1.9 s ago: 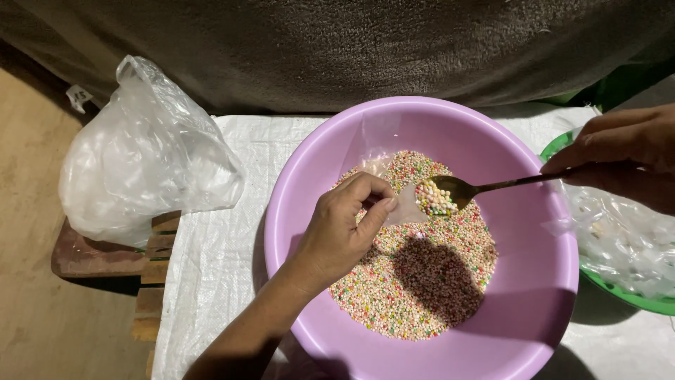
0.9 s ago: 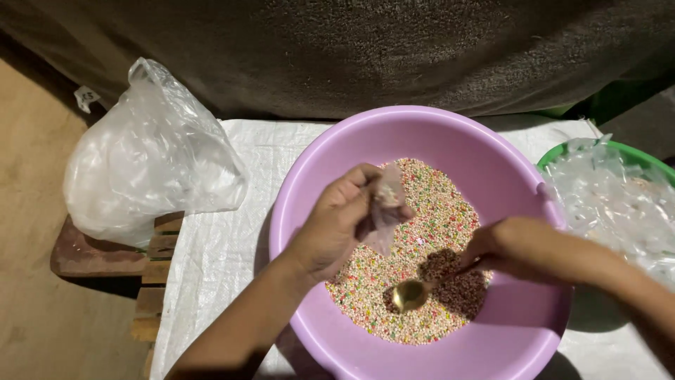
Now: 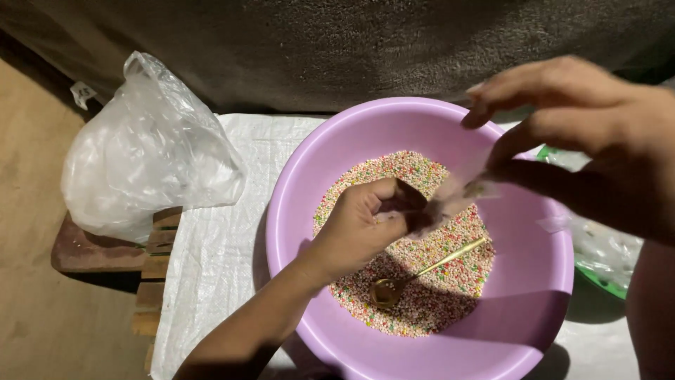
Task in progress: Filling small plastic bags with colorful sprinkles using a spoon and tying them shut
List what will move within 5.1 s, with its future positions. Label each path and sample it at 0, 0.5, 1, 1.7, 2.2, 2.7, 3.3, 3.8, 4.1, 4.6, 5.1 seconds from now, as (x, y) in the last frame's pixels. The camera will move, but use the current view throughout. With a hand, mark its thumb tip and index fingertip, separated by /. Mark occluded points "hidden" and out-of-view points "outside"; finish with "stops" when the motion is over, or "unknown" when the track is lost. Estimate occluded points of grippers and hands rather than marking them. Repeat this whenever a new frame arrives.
small clear plastic bag: (443, 204) (409, 186) (452, 99) (472, 137) (439, 144) (444, 169) (452, 194) (442, 143) (433, 144) (405, 167) (401, 171)
left hand: (428, 222)/(431, 214) (391, 206)/(416, 137) (446, 116)/(445, 148) (437, 188)/(429, 213) (411, 199)/(406, 226) (427, 204)/(421, 229) (439, 258)/(413, 258) (437, 164)/(428, 175) (400, 163)/(401, 162) (394, 131)/(398, 143) (418, 165)/(404, 162)
right hand: (493, 172)/(496, 168) (473, 148)/(464, 138) (539, 10)/(523, 37) (581, 11)/(605, 4) (549, 56)/(549, 44) (426, 172)/(405, 181) (521, 71)/(507, 123) (502, 78)/(493, 117) (479, 119)/(490, 130) (417, 184)/(416, 182) (427, 153)/(423, 147)

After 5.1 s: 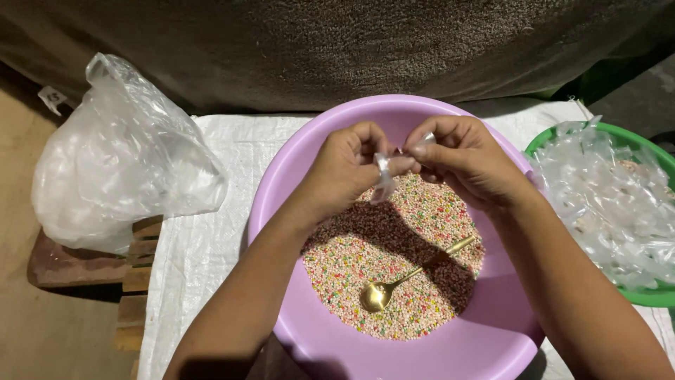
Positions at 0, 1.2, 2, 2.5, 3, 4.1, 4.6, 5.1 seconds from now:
gold metal spoon: (413, 272) (413, 272) (413, 272) (413, 272) (413, 272) (396, 291) (440, 184) (438, 170)
small clear plastic bag: (388, 171) (399, 137) (401, 139) hidden hidden hidden hidden hidden
small clear plastic bag: hidden hidden hidden hidden hidden (159, 150) (341, 158) (427, 236)
left hand: (405, 165)/(391, 162) (405, 142)/(403, 139) (400, 165)/(392, 129) (405, 152)/(389, 120) (193, 151)/(197, 157) (169, 156)/(165, 136) (355, 166)/(347, 158) (439, 263)/(423, 258)
right hand: (414, 152)/(410, 145) (409, 143)/(420, 129) (418, 151)/(420, 145) unknown

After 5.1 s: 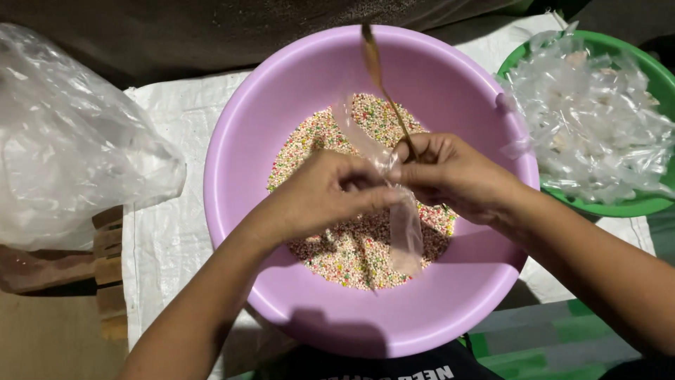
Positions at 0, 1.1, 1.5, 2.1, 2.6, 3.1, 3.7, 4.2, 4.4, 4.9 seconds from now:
gold metal spoon: (392, 103) (397, 203) (431, 151) (420, 119) (406, 98) (369, 137) (420, 88) (417, 116) (417, 171) (367, 218)
small clear plastic bag: (390, 179) (348, 203) (326, 212) (323, 212) (326, 209) (308, 200) (316, 201) (314, 205) (311, 205) (331, 221)
left hand: (400, 205)/(387, 203) (341, 178)/(348, 168) (327, 177)/(335, 172) (344, 181)/(339, 179) (341, 173)/(326, 172) (319, 164)/(310, 158) (332, 171)/(335, 157) (337, 179)/(338, 164) (335, 177)/(334, 165) (353, 196)/(367, 183)
right hand: (387, 176)/(389, 173) (429, 194)/(432, 193) (474, 147)/(457, 148) (469, 102)/(457, 97) (454, 77)/(490, 99) (381, 133)/(387, 130) (472, 72)/(464, 65) (462, 111)/(456, 107) (452, 163)/(441, 164) (371, 195)/(370, 189)

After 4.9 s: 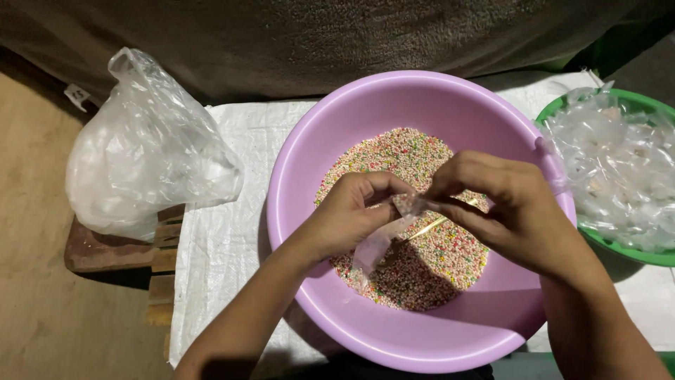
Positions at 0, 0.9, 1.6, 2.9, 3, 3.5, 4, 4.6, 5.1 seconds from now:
small clear plastic bag: (386, 230) (402, 244) (433, 165) (420, 162) (412, 186) (463, 143) (437, 138) (467, 140) (356, 183)
left hand: (405, 212)/(420, 201) (448, 219)/(446, 194) (438, 208)/(430, 149) (448, 181)/(450, 142) (445, 165)/(457, 152) (436, 207)/(438, 205) (437, 162)/(449, 173) (425, 198)/(424, 224) (405, 185)/(406, 217)
right hand: (431, 208)/(429, 203) (467, 185)/(469, 176) (486, 135)/(488, 126) (449, 153)/(438, 141) (452, 146)/(447, 134) (547, 35)/(551, 44) (458, 98)/(466, 103) (606, 11)/(590, 9) (393, 178)/(373, 178)

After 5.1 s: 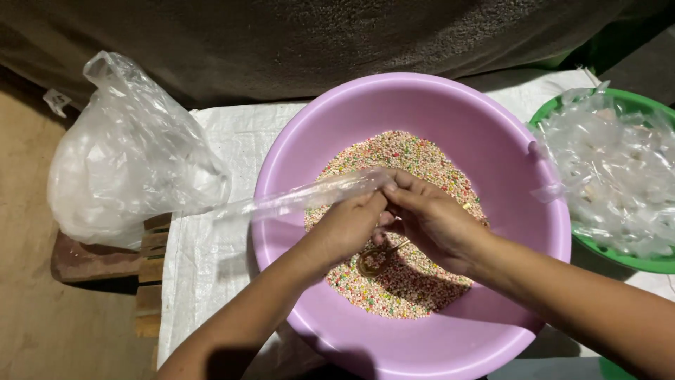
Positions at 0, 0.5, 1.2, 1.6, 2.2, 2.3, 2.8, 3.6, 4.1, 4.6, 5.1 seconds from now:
small clear plastic bag: (343, 188) (399, 192) (421, 178) (368, 100) (408, 138) (412, 124) (399, 118) (411, 129) (478, 130) hidden hidden
left hand: (394, 189)/(396, 221) (395, 210)/(401, 238) (414, 218)/(388, 232) (370, 56)/(362, 63) (427, 150)/(416, 143) (420, 137)/(410, 130) (401, 122)/(395, 122) (416, 144)/(421, 131) (427, 182)/(416, 134) (203, 149)/(203, 148) (150, 163)/(152, 150)
right hand: (379, 183)/(360, 183) (415, 138)/(408, 148) (512, 20)/(503, 89) (437, 77)/(450, 121) (448, 70)/(417, 95) (456, 65)/(420, 84) (401, 168)/(404, 140) (423, 144)/(424, 130) (493, 141)/(487, 137) unknown

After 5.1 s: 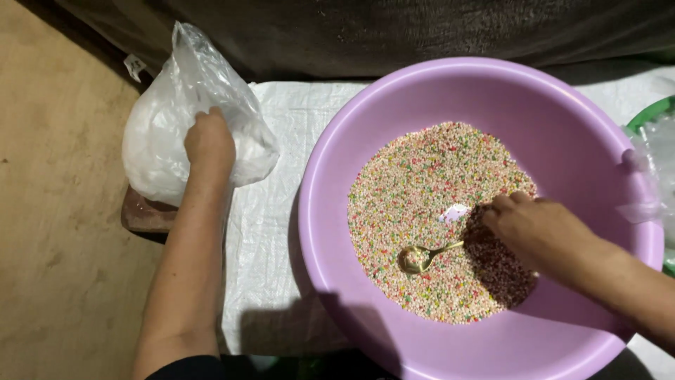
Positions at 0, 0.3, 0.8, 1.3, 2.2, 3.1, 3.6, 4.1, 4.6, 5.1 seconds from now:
gold metal spoon: (456, 246) (458, 255) (453, 250) (463, 254) (463, 254) (448, 252) (492, 258) (535, 188) (578, 116) (581, 109)
small clear plastic bag: hidden hidden hidden (303, 45) (493, 142) (445, 152) (439, 143) (439, 166) (441, 162) (446, 166)
left hand: (214, 130)/(216, 117) (230, 112)/(216, 93) (200, 77)/(201, 78) (289, 31)/(278, 36) (438, 187)/(441, 179) (455, 152)/(450, 99) (455, 156)/(448, 149) (457, 160)/(460, 155) (455, 163)/(450, 175) (456, 173)/(448, 167)
right hand: (511, 231)/(498, 225) (513, 237)/(500, 236) (510, 234)/(510, 234) (476, 233)/(471, 211) (571, 113)/(567, 117) (487, 248)/(487, 247) (529, 249)/(519, 255) unknown

